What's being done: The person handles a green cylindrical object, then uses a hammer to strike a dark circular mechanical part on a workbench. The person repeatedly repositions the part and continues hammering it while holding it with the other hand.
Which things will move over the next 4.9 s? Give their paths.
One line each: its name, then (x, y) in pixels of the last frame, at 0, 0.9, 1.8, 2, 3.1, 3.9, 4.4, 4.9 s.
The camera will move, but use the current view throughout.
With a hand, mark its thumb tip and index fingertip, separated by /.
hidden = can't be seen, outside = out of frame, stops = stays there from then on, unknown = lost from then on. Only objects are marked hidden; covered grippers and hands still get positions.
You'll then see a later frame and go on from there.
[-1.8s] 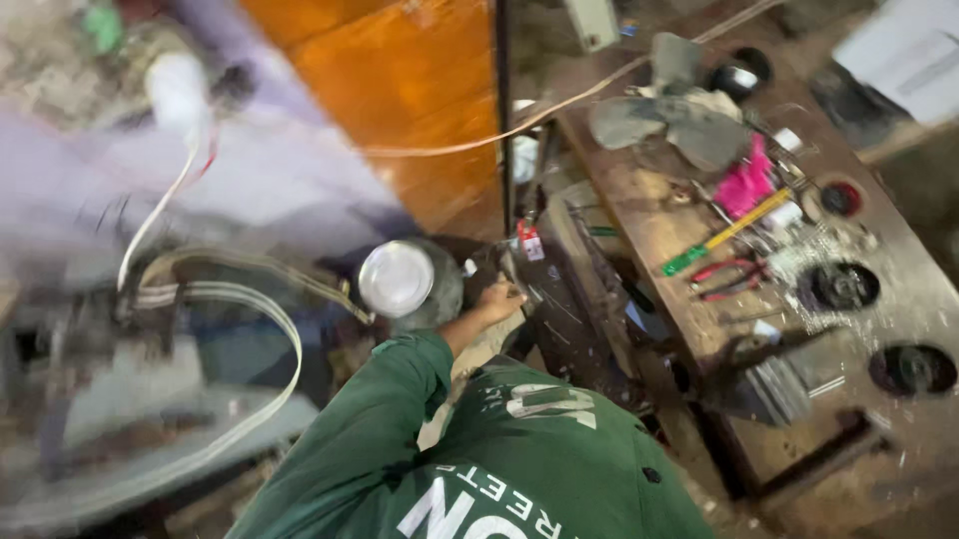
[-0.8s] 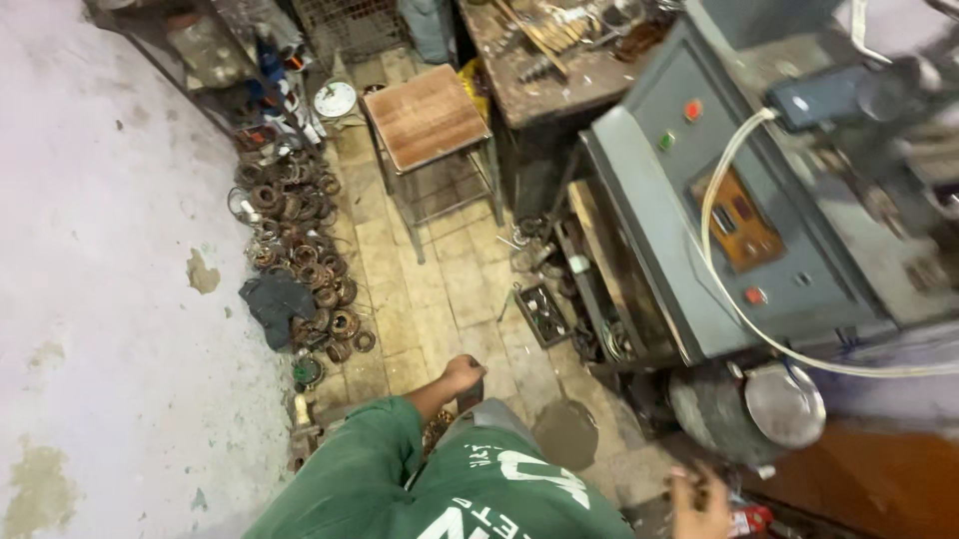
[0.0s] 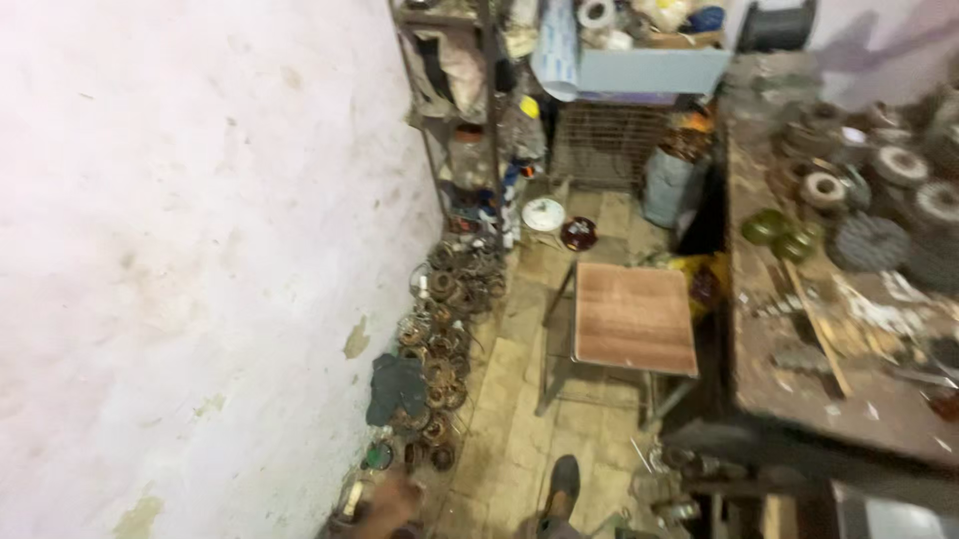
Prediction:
green glass jar: (764, 229) (766, 218) (683, 181) (688, 192) (678, 216) (660, 214) (674, 217) (666, 233)
bunch of small metal screws: hidden hidden hidden hidden hidden (693, 197) (690, 177) (692, 185)
left hand: (454, 475)/(447, 477) (454, 344)/(436, 327) (673, 119)/(702, 138) (688, 140)/(701, 150) (697, 182)/(688, 185) (658, 164)/(673, 179) (662, 170)/(686, 180) (658, 182)/(679, 195)
right hand: (619, 490)/(631, 489) (755, 215)/(788, 202) (702, 130)/(712, 119) (732, 153)/(731, 154) (707, 225)/(702, 217) (700, 203)/(695, 193) (700, 180)/(691, 172) (694, 188)/(691, 177)

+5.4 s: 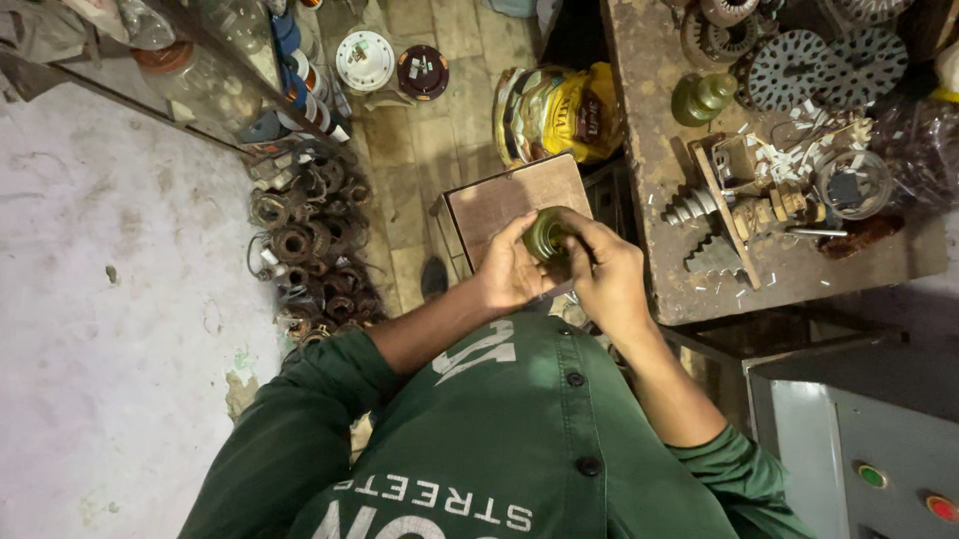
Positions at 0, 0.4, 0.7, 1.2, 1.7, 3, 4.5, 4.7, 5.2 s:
green glass jar: (550, 235) (561, 234) (551, 230) (547, 229) (551, 230) (537, 215) (666, 87) stops
bunch of small metal screws: hidden hidden hidden hidden hidden (601, 247) (722, 226) (660, 203) hidden
left hand: (532, 212)/(563, 224) (539, 213)/(560, 216) (560, 212)/(561, 220) (572, 250)/(538, 203) (580, 256)/(543, 200) (516, 181)/(550, 203) (664, 199)/(681, 213) (640, 182)/(655, 195) (578, 184)/(596, 189)
right hand: (570, 240)/(563, 212) (615, 216)/(615, 198) (587, 222)/(577, 210) (567, 240)/(550, 232) (571, 242)/(550, 230) (618, 228)/(586, 224) (756, 221)/(723, 202) (665, 214)/(661, 185) (581, 217)/(569, 171)

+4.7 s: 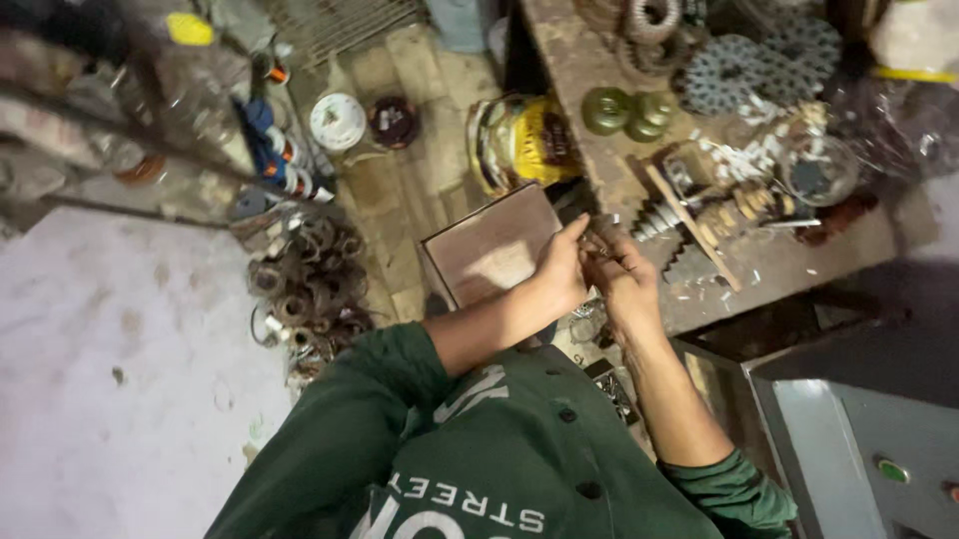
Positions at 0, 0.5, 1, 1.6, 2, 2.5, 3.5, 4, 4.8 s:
bunch of small metal screws: (593, 244) hidden hidden hidden (537, 317) outside hidden hidden hidden
left hand: (582, 219)/(598, 229) (520, 232)/(536, 236) (474, 242)/(482, 248) (417, 237)/(461, 231) (507, 274)/(565, 295) (683, 533)/outside outside outside outside
right hand: (599, 255)/(593, 226) (513, 275)/(494, 234) (575, 200)/(568, 197) (597, 144)/(590, 128) (543, 344)/(560, 328) outside outside outside outside

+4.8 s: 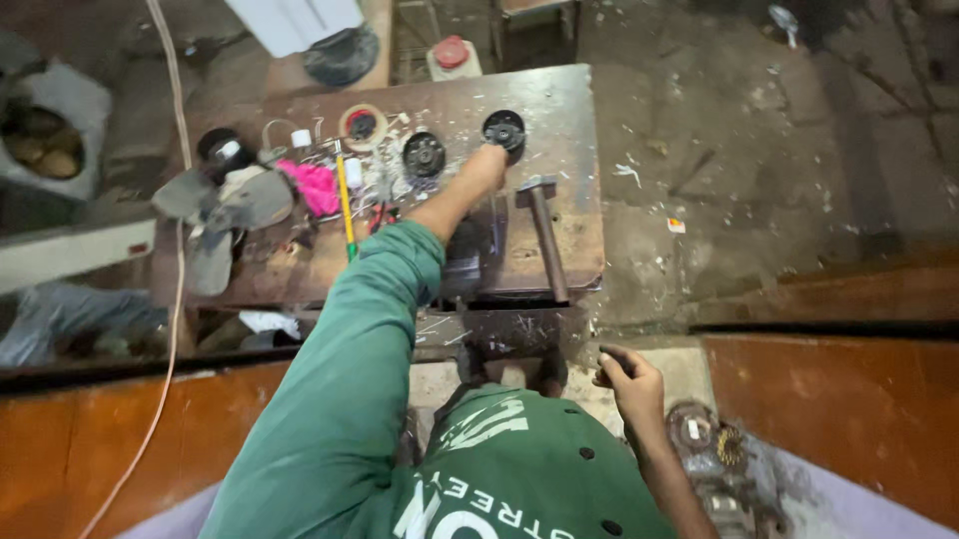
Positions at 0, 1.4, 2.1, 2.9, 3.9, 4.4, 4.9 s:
dark round motor end cover: (424, 154) (424, 154) (424, 154) (441, 276) (466, 304) (470, 312) (415, 330)
left hand: (497, 175)/(499, 169) (364, 217)/(355, 205) (405, 140)/(397, 133) (395, 262)/(392, 253) (410, 304)/(408, 287) (408, 312)/(410, 294) (353, 323)/(393, 315)
right hand: (604, 357)/(602, 348) (483, 307)/(484, 299) (544, 333)/(545, 324) (446, 263)/(459, 255) (466, 276)/(460, 264) (462, 294)/(455, 282) (431, 330)/(428, 312)

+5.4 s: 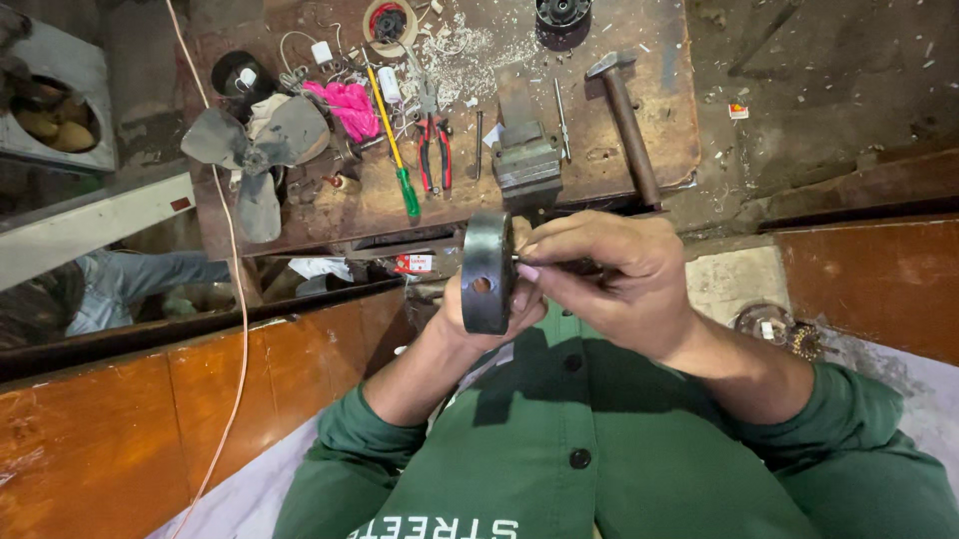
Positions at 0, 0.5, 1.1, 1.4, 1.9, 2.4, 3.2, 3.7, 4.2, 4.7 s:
dark round motor end cover: (487, 274) (554, 248) (558, 242) (555, 243) (554, 247) (548, 260) (555, 269) (562, 274) (562, 277) (553, 268)
left hand: (487, 269)/(522, 277) (525, 261)/(527, 232) (526, 272)/(488, 224) (524, 274)/(502, 230) (518, 270)/(501, 234) (518, 282)/(499, 246) (518, 293)/(494, 257) (521, 304)/(503, 265) (524, 305)/(510, 261) (523, 293)/(505, 252)
right hand: (534, 272)/(532, 252) (586, 244)/(573, 208) (579, 243)/(560, 212) (567, 245)/(547, 215) (569, 246)/(551, 217) (565, 255)/(537, 230) (569, 253)/(553, 237) (566, 255)/(552, 238) (567, 256)/(554, 242) (580, 244)/(556, 231)

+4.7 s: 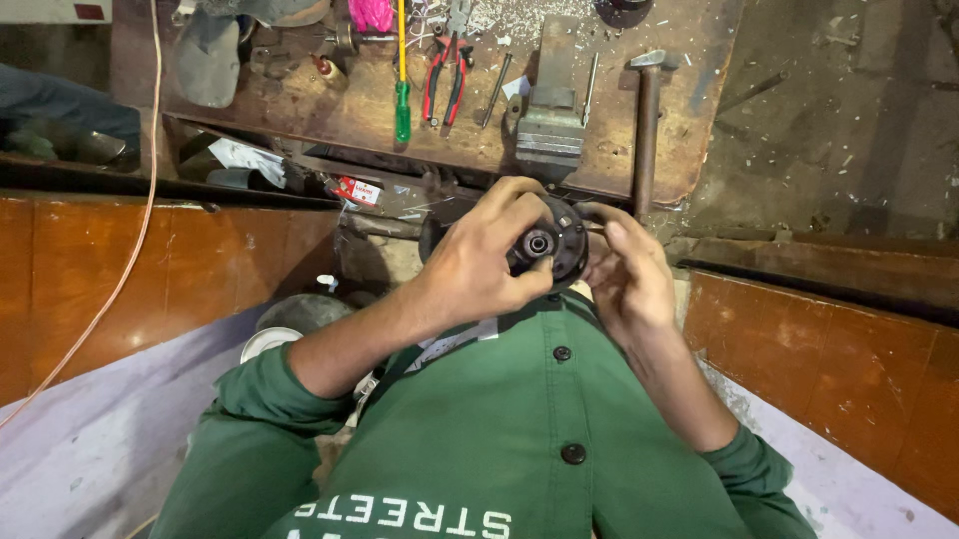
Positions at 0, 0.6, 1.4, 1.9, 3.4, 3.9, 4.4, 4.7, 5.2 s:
dark round motor end cover: (542, 244) (538, 224) (513, 220) (509, 208) (424, 198) (445, 185) (517, 133) (538, 137) (530, 157)
left hand: (547, 265)/(546, 217) (550, 243)/(544, 192) (517, 220)/(522, 200) (507, 204)/(508, 185) (417, 198)/(414, 184) (436, 182)/(430, 168) (495, 128)/(529, 105) (532, 127)/(571, 112) (539, 133)/(566, 131)
right hand: (611, 233)/(586, 211) (573, 228)/(572, 186) (546, 198)/(547, 160) (527, 207)/(531, 165) (613, 36)/(615, 23) (616, 28)/(625, 15) (625, 138)/(618, 114) (637, 191)/(644, 154) (620, 203)/(630, 176)

